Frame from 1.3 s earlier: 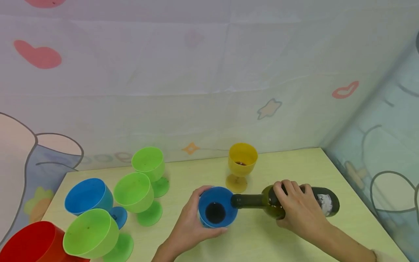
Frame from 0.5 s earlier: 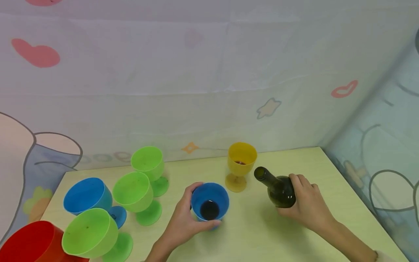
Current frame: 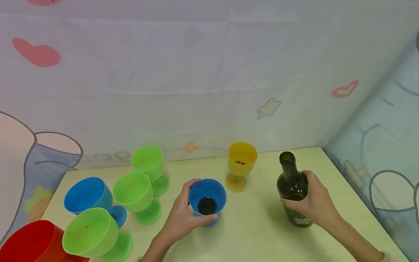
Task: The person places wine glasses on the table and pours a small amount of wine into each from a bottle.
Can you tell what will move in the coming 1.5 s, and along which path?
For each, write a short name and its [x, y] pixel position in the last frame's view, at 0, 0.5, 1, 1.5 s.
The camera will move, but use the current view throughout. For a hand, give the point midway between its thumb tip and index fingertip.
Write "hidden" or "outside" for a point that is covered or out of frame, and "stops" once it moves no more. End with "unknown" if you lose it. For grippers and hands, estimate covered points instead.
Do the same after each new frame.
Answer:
dark green wine bottle: [293, 190] [298, 188] [302, 187] [310, 188]
blue plastic goblet: [208, 201] [208, 192] [207, 187] [209, 181]
left hand: [207, 191] [207, 182] [206, 177] [208, 169]
right hand: [284, 183] [289, 180] [294, 179] [303, 180]

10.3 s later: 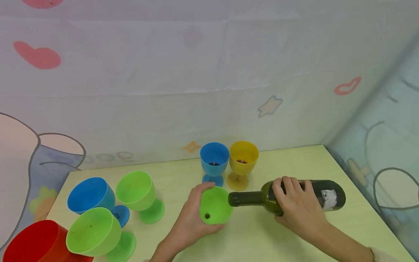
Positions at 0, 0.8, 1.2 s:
dark green wine bottle: [291, 196] [299, 189] [299, 188]
right hand: [271, 195] [272, 191] [272, 185]

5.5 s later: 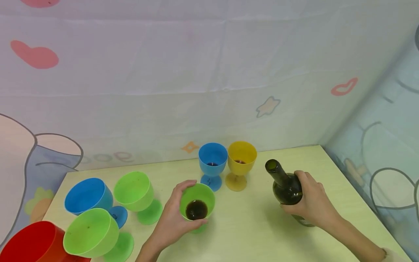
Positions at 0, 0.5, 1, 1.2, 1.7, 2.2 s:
dark green wine bottle: [289, 191] [298, 187] [300, 186] stops
green plastic goblet: [197, 205] [190, 200] [185, 189] [184, 185] [183, 177] [183, 168]
left hand: [201, 196] [194, 188] [187, 175] [186, 170] [184, 162] [184, 154]
right hand: [281, 186] [289, 180] [291, 178] [293, 178] stops

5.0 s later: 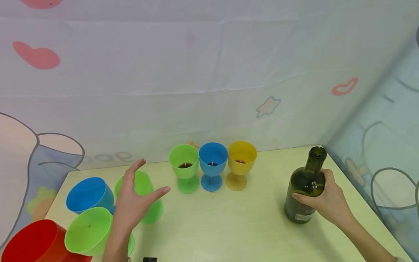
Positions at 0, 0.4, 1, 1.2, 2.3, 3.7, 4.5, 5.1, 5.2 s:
dark green wine bottle: [306, 186] [305, 186] [306, 187] [306, 186] [307, 186] [295, 187] [281, 191] [273, 200] [274, 202]
green plastic goblet: [139, 194] [139, 194] [139, 194] [139, 194] [137, 196] [174, 196] [201, 204] [212, 206] [212, 206]
left hand: [157, 168] [143, 175] [138, 179] [139, 179] [134, 182] [174, 184] [202, 195] [211, 200] [211, 200]
right hand: [298, 179] [298, 179] [298, 180] [299, 179] [299, 180] [287, 181] [274, 188] [266, 197] [265, 198]

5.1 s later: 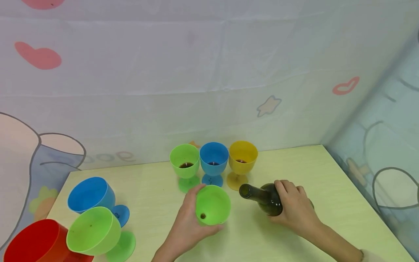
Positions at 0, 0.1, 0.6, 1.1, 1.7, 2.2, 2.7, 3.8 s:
dark green wine bottle: [274, 200] [275, 201] [283, 199] [288, 195] [293, 191] [296, 189] [296, 187] [297, 184]
right hand: [267, 196] [266, 198] [266, 198] [268, 192] [270, 189] [271, 186] [271, 183] [270, 179]

